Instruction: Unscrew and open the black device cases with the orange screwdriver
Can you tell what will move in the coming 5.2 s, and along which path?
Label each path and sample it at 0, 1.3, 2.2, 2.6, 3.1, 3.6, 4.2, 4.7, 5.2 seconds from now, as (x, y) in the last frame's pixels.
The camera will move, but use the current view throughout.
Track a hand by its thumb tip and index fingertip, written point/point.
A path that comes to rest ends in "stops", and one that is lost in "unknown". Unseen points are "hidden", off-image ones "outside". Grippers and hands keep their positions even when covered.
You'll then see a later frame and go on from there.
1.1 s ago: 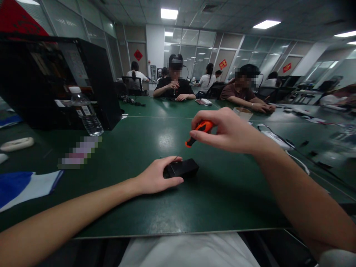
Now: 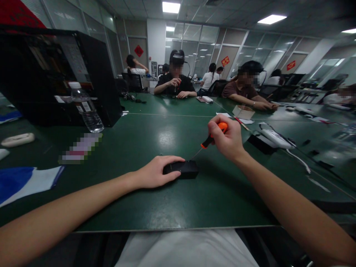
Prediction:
orange and black screwdriver: (210, 139) (205, 137) (204, 136) (200, 134) (197, 138) (198, 138) (199, 136) stops
left hand: (180, 174)/(185, 161) (179, 173)/(190, 166) (179, 175)/(191, 166) (180, 176)/(191, 166) (185, 150)/(189, 139) (209, 133)/(209, 132) (205, 133)/(211, 128) (208, 135)/(204, 127) (202, 136)/(202, 132)
right hand: (208, 123)/(211, 132) (205, 119)/(207, 124) (196, 132)/(197, 136) (191, 135)/(181, 139) (186, 144)/(174, 138) (184, 146)/(173, 147) (187, 141)/(192, 143) (192, 142)/(197, 144) (192, 142)/(194, 145)

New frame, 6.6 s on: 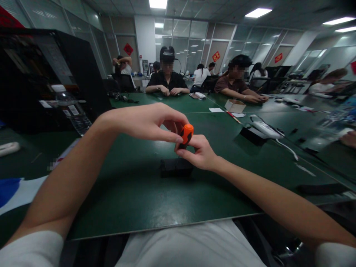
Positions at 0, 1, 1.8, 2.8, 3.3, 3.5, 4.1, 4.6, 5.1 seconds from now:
orange and black screwdriver: (185, 141) (185, 142) (183, 141) (183, 144) (180, 144) (182, 144) (184, 140) (212, 137) (218, 142)
left hand: (182, 146)/(187, 137) (183, 146)/(189, 143) (181, 144)/(193, 137) (185, 142)/(192, 136) (183, 144)/(188, 136) (182, 145)/(190, 136) (186, 139)/(193, 133) (187, 170)/(189, 151) (185, 169)/(184, 160)
right hand: (175, 153)/(177, 154) (175, 156)/(177, 155) (174, 155)/(174, 155) (175, 157)/(174, 158) (174, 156)/(172, 156) (175, 156)/(174, 157) (176, 148)/(179, 142) (210, 132)/(215, 127) (219, 136)/(224, 133)

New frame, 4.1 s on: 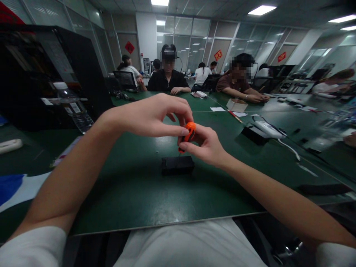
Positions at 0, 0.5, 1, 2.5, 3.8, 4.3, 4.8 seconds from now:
orange and black screwdriver: (186, 138) (213, 135) (220, 141) (211, 155) (202, 157) (198, 157) (197, 157)
black device case with green circuit board: (177, 166) (183, 165) (183, 165) (182, 169) (185, 168) stops
flat black case lid: (177, 162) (183, 160) (183, 161) (182, 165) (185, 164) stops
left hand: (188, 137)/(195, 131) (189, 169)/(190, 150) (186, 168)/(185, 159) (188, 174)/(185, 163) (181, 173)/(182, 161) stops
right hand: (178, 146)/(181, 140) (212, 131)/(217, 125) (221, 135)/(226, 132) (207, 159)/(208, 154) (199, 161)/(205, 157) (198, 161)/(196, 157) (199, 160)/(193, 156)

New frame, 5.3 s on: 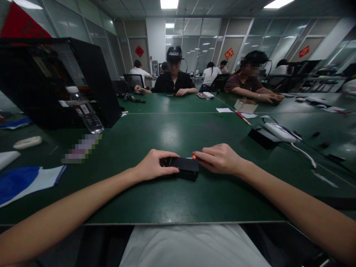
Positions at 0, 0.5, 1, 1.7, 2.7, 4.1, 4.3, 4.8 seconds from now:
orange and black screwdriver: (198, 157) (200, 157) (208, 156) (199, 159) (202, 154) (192, 152) stops
right hand: (199, 160)/(195, 156) (200, 160)/(197, 156) (206, 159)/(204, 156) (198, 162)/(192, 160) (201, 158)/(199, 152) (195, 171)/(189, 161) stops

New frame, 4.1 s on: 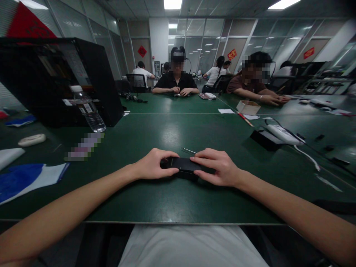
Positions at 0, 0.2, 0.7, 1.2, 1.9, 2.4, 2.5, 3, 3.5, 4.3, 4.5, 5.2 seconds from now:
flat black case lid: (185, 163) (185, 163) (185, 163) (183, 162) (183, 156) (183, 155) (183, 155) (183, 155) (183, 155) (182, 155) (182, 155) (169, 137)
left hand: (177, 172)/(180, 161) (177, 172)/(180, 160) (177, 171)/(180, 160) (175, 165)/(181, 158) (174, 155)/(178, 155) (173, 154)/(177, 155) (174, 154)/(177, 156) (179, 176)/(181, 147) (180, 175)/(182, 152) (180, 175)/(182, 153) (180, 175)/(182, 153) (163, 138)/(165, 143)
right hand: (197, 172)/(190, 161) (196, 173)/(190, 161) (195, 173)/(189, 162) (196, 167)/(191, 163) (196, 157)/(194, 158) (196, 157)/(193, 157) (196, 157)/(193, 158) (196, 158)/(194, 158) (196, 159)/(187, 153) (195, 159)/(185, 151) (196, 159)/(185, 152) (185, 178)/(180, 145)

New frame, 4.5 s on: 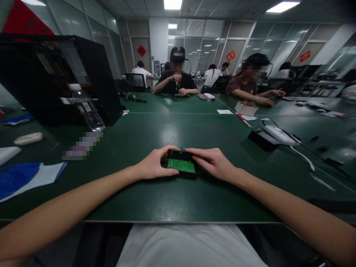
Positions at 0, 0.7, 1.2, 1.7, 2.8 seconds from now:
black device case with green circuit board: (181, 168) (181, 168) (273, 142) (287, 161) (292, 166)
flat black case lid: (181, 155) (168, 137) (173, 144) (179, 154) hidden
left hand: (179, 175)/(181, 153) (162, 138)/(164, 142) (166, 145)/(167, 147) (171, 151)/(171, 150) (175, 162)/(178, 159)
right hand: (194, 158)/(184, 151) (184, 178)/(179, 145) (271, 148)/(281, 143) (274, 155)/(290, 161) (295, 153)/(300, 153)

